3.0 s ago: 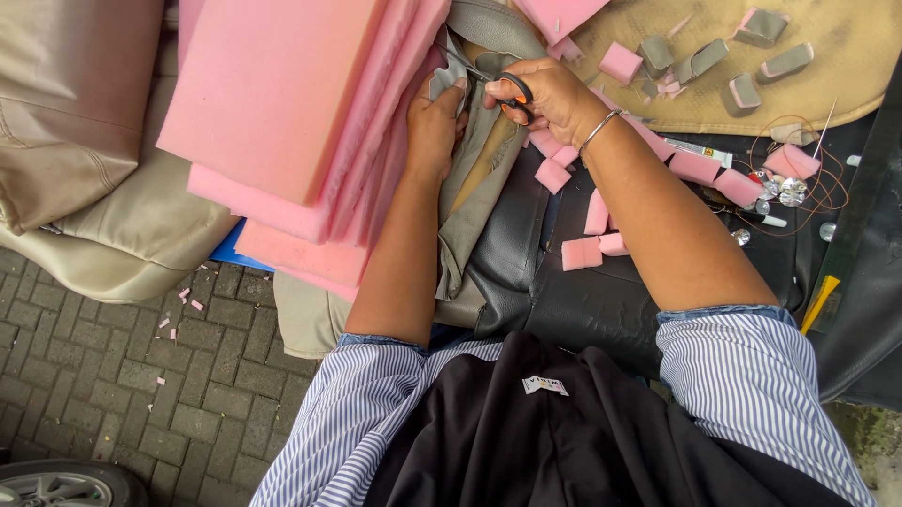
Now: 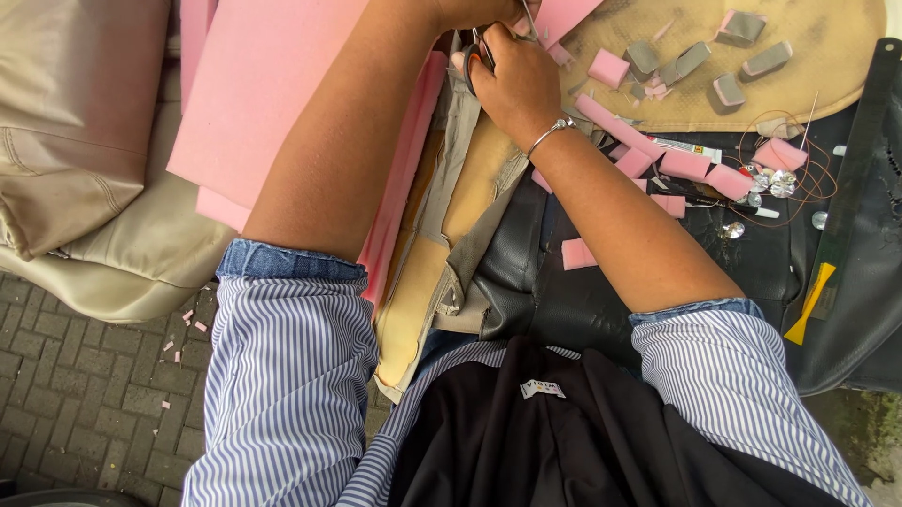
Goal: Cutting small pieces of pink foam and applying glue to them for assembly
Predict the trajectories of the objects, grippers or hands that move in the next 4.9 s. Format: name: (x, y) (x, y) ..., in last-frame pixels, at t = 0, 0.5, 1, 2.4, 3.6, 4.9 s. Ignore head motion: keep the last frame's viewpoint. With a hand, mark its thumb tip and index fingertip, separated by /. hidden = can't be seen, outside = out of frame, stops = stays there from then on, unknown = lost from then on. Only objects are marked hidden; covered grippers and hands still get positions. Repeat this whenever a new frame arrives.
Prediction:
orange and black scissors: (479, 49) (588, 36) hidden (597, 147) (615, 146) (636, 138)
small grey-white vinyl piece: hidden hidden (600, 118) (577, 78) (596, 86) (608, 101)
right hand: (473, 58)/(494, 63) (579, 27)/(555, 37) unknown

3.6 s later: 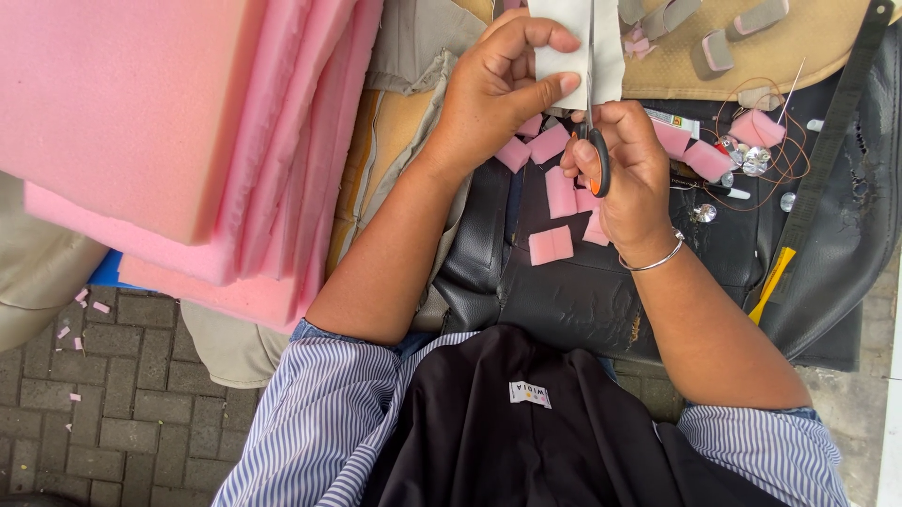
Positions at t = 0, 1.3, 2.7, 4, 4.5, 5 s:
orange and black scissors: (593, 130) (617, 119) (592, 134) (608, 129) (614, 126) (621, 127)
small grey-white vinyl piece: (575, 49) (589, 71) (577, 43) (601, 42) (596, 55) (598, 73)
left hand: (572, 75)/(566, 44) (591, 123)/(595, 95) (559, 55)/(556, 17) (582, 88)/(584, 43) (586, 103)/(593, 60) (588, 117)/(601, 74)
right hand: (579, 144)/(581, 123) (608, 132)/(615, 112) (580, 150)/(579, 127) (594, 141)/(590, 125) (602, 137)/(600, 116) (610, 136)/(608, 117)

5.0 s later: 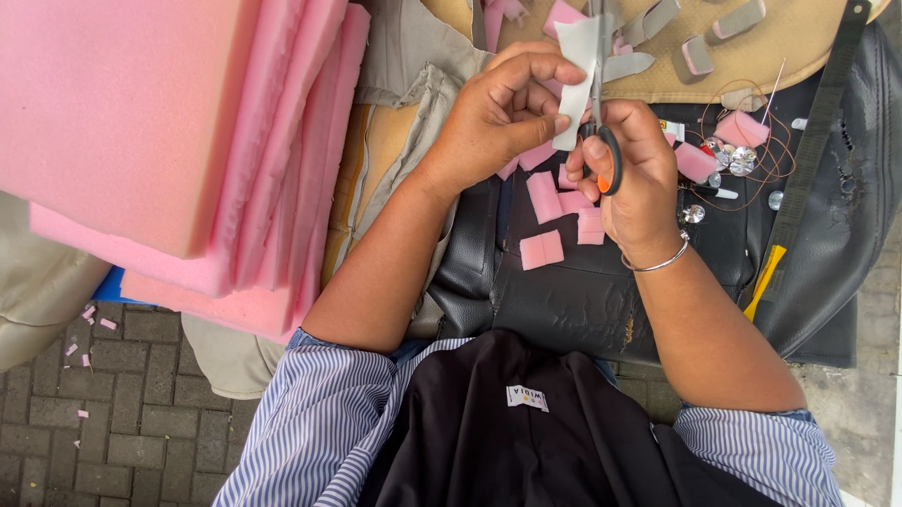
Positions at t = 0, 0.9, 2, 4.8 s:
orange and black scissors: (602, 130) (610, 128) (696, 114) (662, 127)
small grey-white vinyl piece: (576, 77) (578, 86) (521, 77) hidden
left hand: (569, 120)/(578, 79) (560, 127)/(588, 61) (516, 69)/(508, 78) (563, 91)/(585, 84)
right hand: (591, 138)/(589, 119) (593, 133)/(590, 111) (701, 102)/(690, 78) (675, 67)/(691, 86)

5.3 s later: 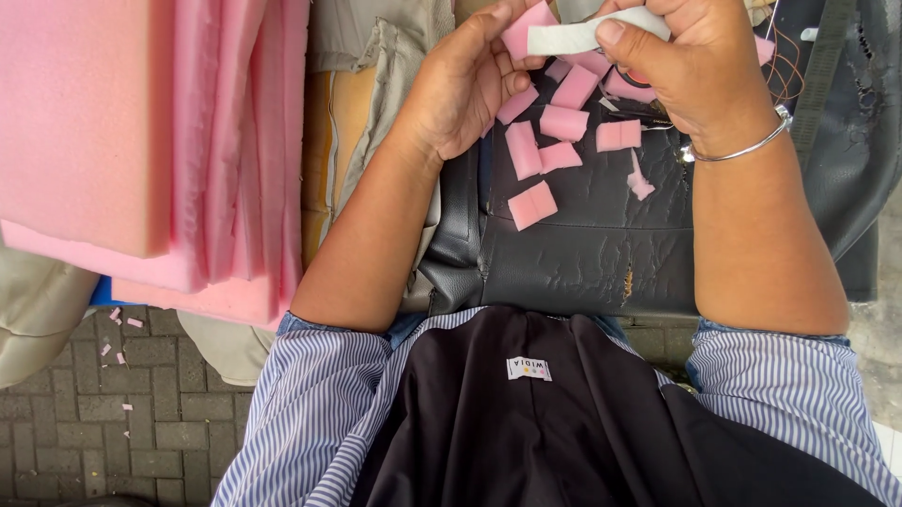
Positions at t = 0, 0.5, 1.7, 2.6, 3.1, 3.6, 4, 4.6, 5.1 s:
orange and black scissors: (634, 77) (634, 77) (634, 77) (634, 77) (634, 77) (615, 52) (605, 55) (601, 141) (601, 141)
glue tube with red nozzle: (651, 55) (651, 55) (651, 55) (651, 55) hidden hidden hidden (596, 51) (619, 5)
small pink foam block: (527, 31) (541, 37) (533, 17) (519, 43) (519, 43) (519, 43) (544, 47) (535, 47) outside
small grey-white vinyl piece: (592, 32) (581, 43) hidden (526, 108) stops
left hand: (506, 19)/(543, 8) (544, 63)/(560, 10) (528, 37)/(538, 3) outside outside outside (532, 58)/(525, 32) (529, 57)/(514, 39) (479, 6)/(483, 2)
right hand: (600, 30)/(600, 20) (580, 34)/(584, 41) unknown

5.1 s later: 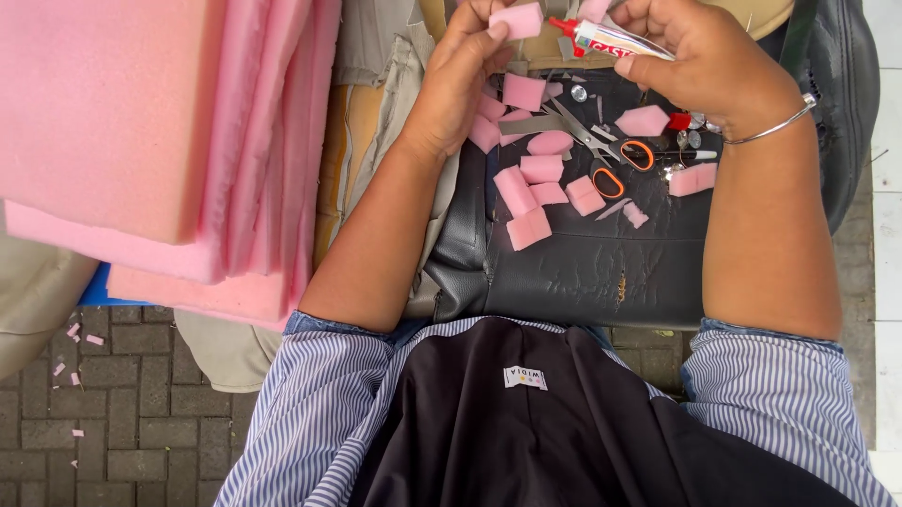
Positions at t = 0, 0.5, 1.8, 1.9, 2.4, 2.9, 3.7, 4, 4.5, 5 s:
glue tube with red nozzle: (615, 41) (578, 23) (564, 5) outside outside outside outside outside outside outside
small pink foam block: (516, 21) (570, 88) (530, 40) (540, 44) (527, 10) (528, 17) (524, 21) stops
left hand: (499, 32)/(502, 29) (551, 95)/(554, 70) (512, 48)/(525, 31) (522, 50)/(531, 31) (525, 35)/(507, 5) (529, 39)/(512, 12) (522, 42)/(508, 21) (525, 46)/(512, 23) (519, 45)/(511, 20) (524, 40)/(509, 22)
right hand: (623, 65)/(611, 26) (592, 37)/(596, 12) (583, 30)/outside outside outside outside outside outside outside outside

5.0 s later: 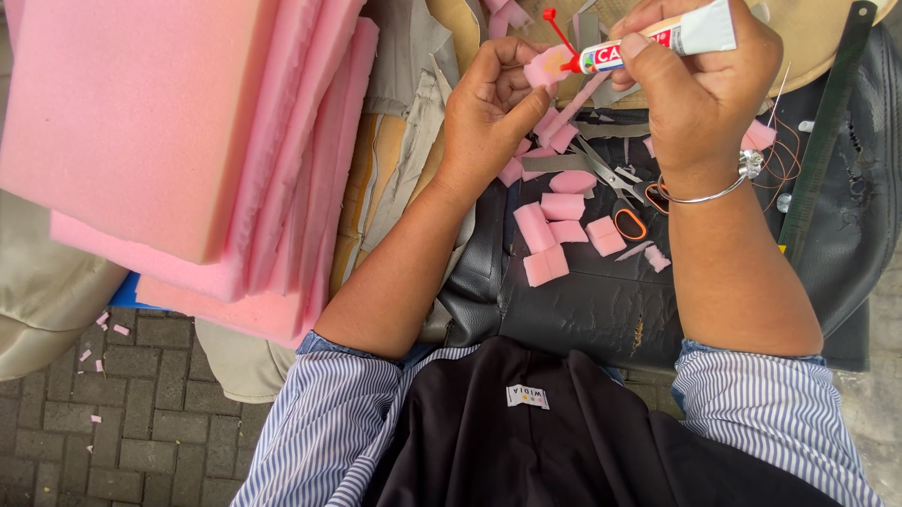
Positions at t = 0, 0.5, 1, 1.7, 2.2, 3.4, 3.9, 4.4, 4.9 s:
glue tube with red nozzle: (654, 42) (632, 51) (657, 38) hidden hidden hidden hidden hidden hidden
right hand: (628, 34)/(629, 30) (614, 40)/(615, 35) (630, 30)/(631, 27) outside (818, 18)/(779, 7) unknown

